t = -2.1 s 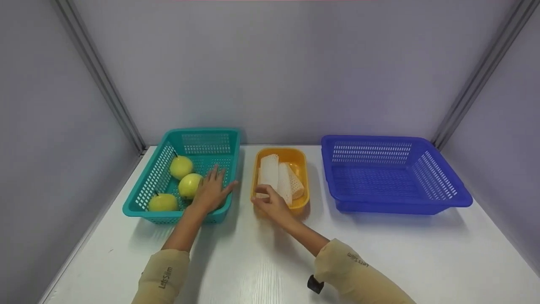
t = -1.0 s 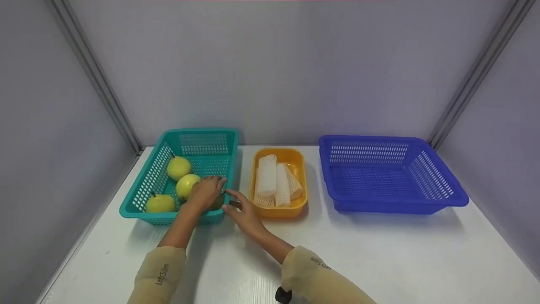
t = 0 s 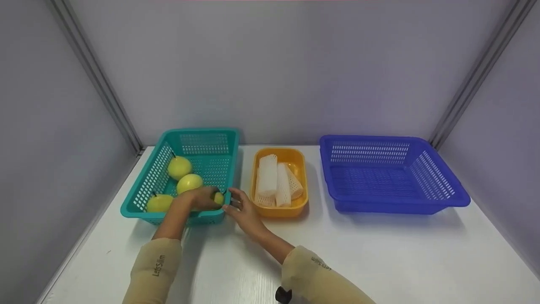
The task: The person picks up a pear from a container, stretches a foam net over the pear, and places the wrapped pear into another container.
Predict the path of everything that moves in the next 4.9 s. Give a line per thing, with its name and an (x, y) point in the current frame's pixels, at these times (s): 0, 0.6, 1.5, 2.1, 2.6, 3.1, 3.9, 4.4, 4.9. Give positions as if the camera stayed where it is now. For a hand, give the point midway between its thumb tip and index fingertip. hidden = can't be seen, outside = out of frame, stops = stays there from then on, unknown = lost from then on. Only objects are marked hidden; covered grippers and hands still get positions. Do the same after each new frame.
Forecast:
yellow-green pear: (214, 199) (212, 201) (212, 194) (213, 188) (215, 179) (235, 168) (255, 179) (268, 192) (284, 211)
left hand: (219, 201) (214, 197) (215, 192) (216, 188) (217, 178) (236, 167) (253, 176) (262, 190) (279, 211)
right hand: (225, 197) (227, 196) (227, 196) (227, 196) (228, 195) (242, 176) (262, 181) (276, 193) (292, 211)

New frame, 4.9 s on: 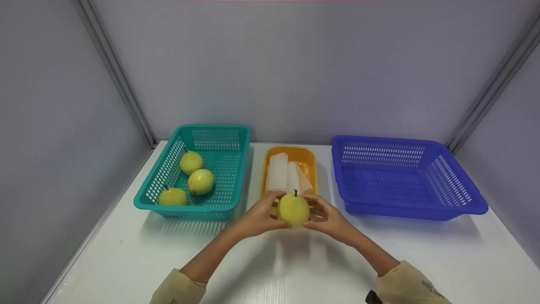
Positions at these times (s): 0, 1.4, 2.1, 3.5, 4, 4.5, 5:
yellow-green pear: (293, 210) (300, 241) (298, 238) (292, 235) stops
left hand: (288, 209) (295, 242) (293, 238) (290, 231) (267, 201) stops
right hand: (301, 210) (304, 239) (303, 237) (297, 232) (315, 209) (314, 198) (312, 195)

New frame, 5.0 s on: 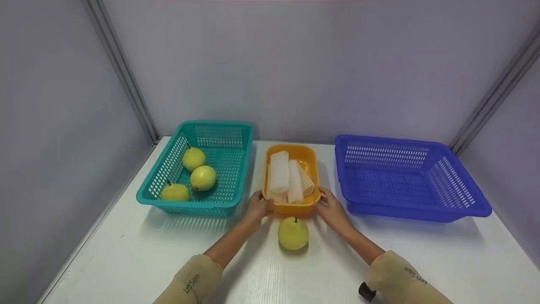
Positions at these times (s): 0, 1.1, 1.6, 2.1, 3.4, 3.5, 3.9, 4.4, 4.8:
white foam net sleeve: (294, 182) (294, 182) (294, 179) (302, 173) (308, 182) stops
left hand: (267, 196) (268, 196) (268, 196) (268, 196) (266, 196) (265, 197) (271, 196) (284, 197) (288, 201)
right hand: (315, 194) (295, 186) (299, 184) (308, 180) (315, 194) stops

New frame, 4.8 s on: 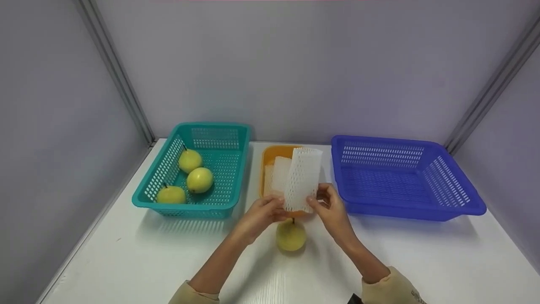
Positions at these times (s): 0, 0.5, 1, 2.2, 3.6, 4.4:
white foam net sleeve: (302, 180) (304, 183) (305, 184) (302, 203) (293, 225) (293, 231)
left hand: (285, 202) (289, 199) (291, 204) (287, 199) (279, 214) (279, 218)
right hand: (309, 193) (308, 196) (309, 196) (305, 198) (308, 218) (303, 228)

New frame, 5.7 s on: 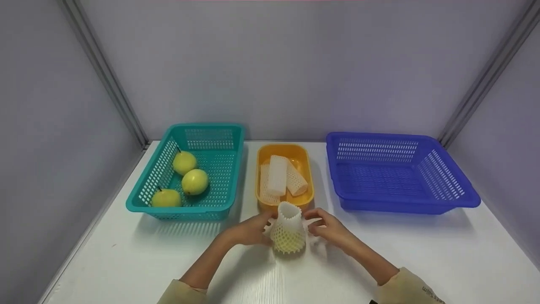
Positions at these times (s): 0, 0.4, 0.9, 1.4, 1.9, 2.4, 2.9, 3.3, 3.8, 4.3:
left hand: (277, 228) (282, 227) (283, 231) (282, 235) (282, 239) (282, 238) (285, 238) (283, 243) (281, 234) (289, 234)
right hand: (305, 222) (299, 227) (299, 230) (299, 232) (297, 233) (297, 235) (297, 235) (297, 237) (300, 230) (294, 232)

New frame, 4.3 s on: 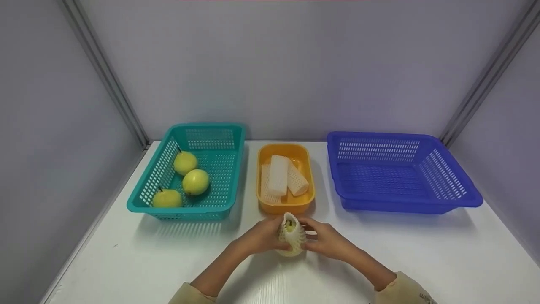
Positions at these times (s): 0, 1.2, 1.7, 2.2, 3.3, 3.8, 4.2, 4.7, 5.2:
yellow-green pear: (290, 236) (298, 204) (299, 202) (300, 203) (301, 208) (301, 207) (303, 214) (304, 213) (310, 206)
white foam net sleeve: (291, 235) (299, 204) (299, 203) (300, 204) (301, 205) (302, 207) (304, 212) (303, 214) (310, 203)
left hand: (290, 235) (292, 201) (295, 198) (299, 199) (296, 210) (297, 206) (298, 216) (301, 214) (300, 202)
right hand: (295, 233) (309, 206) (312, 200) (314, 201) (318, 204) (316, 205) (316, 206) (318, 203) (321, 199)

